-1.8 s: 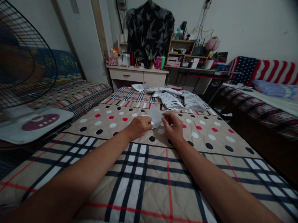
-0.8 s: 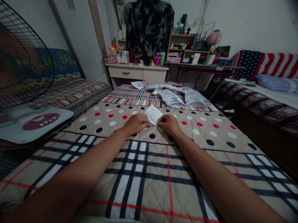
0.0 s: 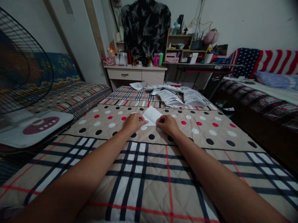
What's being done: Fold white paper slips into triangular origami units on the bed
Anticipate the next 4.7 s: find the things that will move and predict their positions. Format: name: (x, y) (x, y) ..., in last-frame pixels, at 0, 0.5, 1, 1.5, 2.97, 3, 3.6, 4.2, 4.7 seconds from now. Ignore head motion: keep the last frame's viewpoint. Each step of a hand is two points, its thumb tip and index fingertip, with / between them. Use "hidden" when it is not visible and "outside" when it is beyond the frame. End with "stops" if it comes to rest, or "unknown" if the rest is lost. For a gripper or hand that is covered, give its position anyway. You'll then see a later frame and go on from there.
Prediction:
right hand: (158, 124)/(158, 124) (158, 124)/(157, 124) (158, 124)/(156, 122) (158, 126)/(154, 126) (169, 123)/(162, 112) (169, 123)/(162, 111) (164, 121)/(157, 120) (161, 127)/(150, 125) (161, 127)/(150, 126)

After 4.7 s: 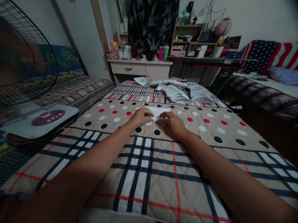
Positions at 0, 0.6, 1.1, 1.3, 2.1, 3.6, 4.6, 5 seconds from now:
left hand: (153, 120)/(154, 117) (152, 119)/(154, 116) (153, 120)/(154, 117) (153, 120)/(153, 116) (151, 117)/(152, 116) (156, 123)/(159, 118) (153, 112)/(151, 112) (155, 115)/(153, 115)
right hand: (166, 124)/(155, 122) (166, 123)/(156, 122) (167, 124)/(156, 122) (166, 124)/(156, 122) (164, 123)/(154, 122) (169, 121)/(161, 118) stops

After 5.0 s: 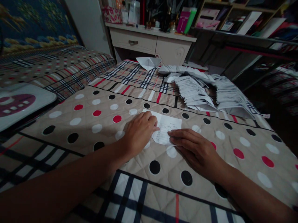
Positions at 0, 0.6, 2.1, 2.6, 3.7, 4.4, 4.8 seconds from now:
white paper slip: (162, 128) (161, 126) (158, 124) (157, 122) (156, 121) (159, 124) (162, 124)
left hand: (157, 127)/(154, 126) (158, 136)/(156, 135) (150, 137)/(160, 139) (156, 144)/(158, 148) (161, 140)/(162, 140) (161, 136)/(164, 135) (162, 135)/(163, 135)
right hand: (178, 146)/(169, 143) (175, 137)/(172, 139) (167, 124)/(170, 127) (164, 125)/(168, 125) (165, 125)/(168, 124) (171, 125)/(174, 119) (179, 128)/(176, 127)

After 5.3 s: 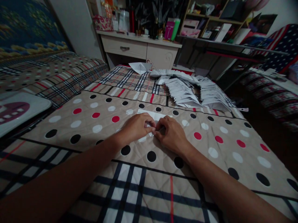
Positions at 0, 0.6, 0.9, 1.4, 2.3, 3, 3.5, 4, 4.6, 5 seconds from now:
white paper slip: (155, 120) (153, 122) (153, 122) (154, 122) (154, 124) (154, 124) (155, 122) (158, 120) (155, 112) (156, 112)
left hand: (153, 129)/(154, 128) (154, 128)/(155, 114) (154, 121)/(156, 112) (153, 120)/(156, 112) (150, 119)/(150, 121) (154, 122)/(149, 118) (151, 122)/(145, 115) (162, 113)/(156, 108) (151, 99)/(147, 103) (150, 100)/(146, 100)
right hand: (155, 131)/(157, 130) (152, 131)/(160, 128) (162, 122)/(162, 114) (159, 123)/(162, 112) (166, 123)/(162, 122) (161, 122)/(163, 122) (161, 123)/(164, 114) (161, 119)/(161, 122) (163, 117)/(164, 119) (170, 113)/(171, 116)

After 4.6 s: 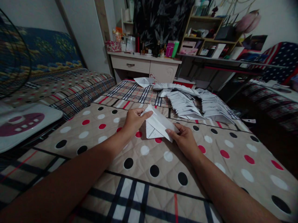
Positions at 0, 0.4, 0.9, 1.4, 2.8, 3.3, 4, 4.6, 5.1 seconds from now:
white paper slip: (157, 124) (158, 124) (164, 124) (160, 129) (160, 127) stops
left hand: (153, 112)/(150, 116) (153, 113)/(149, 112) (158, 120)/(155, 119) (147, 124)/(153, 129) (154, 125)/(151, 129) (153, 125)/(148, 127) (149, 126)/(144, 127) stops
right hand: (165, 130)/(166, 131) (172, 126)/(173, 129) (174, 126)/(174, 126) (176, 130)/(169, 131) (171, 129)/(171, 131) stops

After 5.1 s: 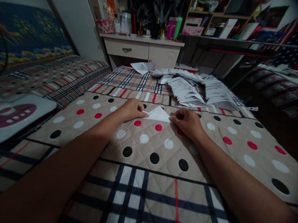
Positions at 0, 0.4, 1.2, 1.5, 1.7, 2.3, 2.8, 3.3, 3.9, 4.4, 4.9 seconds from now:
white paper slip: (158, 115) (159, 115) (162, 114) (162, 113) (162, 113) (163, 111) (165, 113) (160, 116) (160, 109) (160, 114) (161, 116)
left hand: (148, 116)/(142, 115) (147, 116)/(147, 111) (153, 118)/(157, 118) (156, 119)/(157, 117) (156, 118)/(157, 117) (158, 110)/(158, 110) (167, 110)/(165, 114) (156, 102)/(155, 103) (160, 106)/(156, 100) (160, 105)/(160, 110) (163, 107)/(160, 112)
right hand: (171, 117)/(173, 118) (176, 119)/(173, 117) (174, 124)/(170, 121) (169, 123)/(168, 118) (167, 122)/(167, 118) (170, 114)/(167, 115) (167, 115)/(165, 117) (171, 113)/(170, 119) (168, 114)/(167, 117) (166, 115)/(165, 121) (166, 114)/(166, 123)

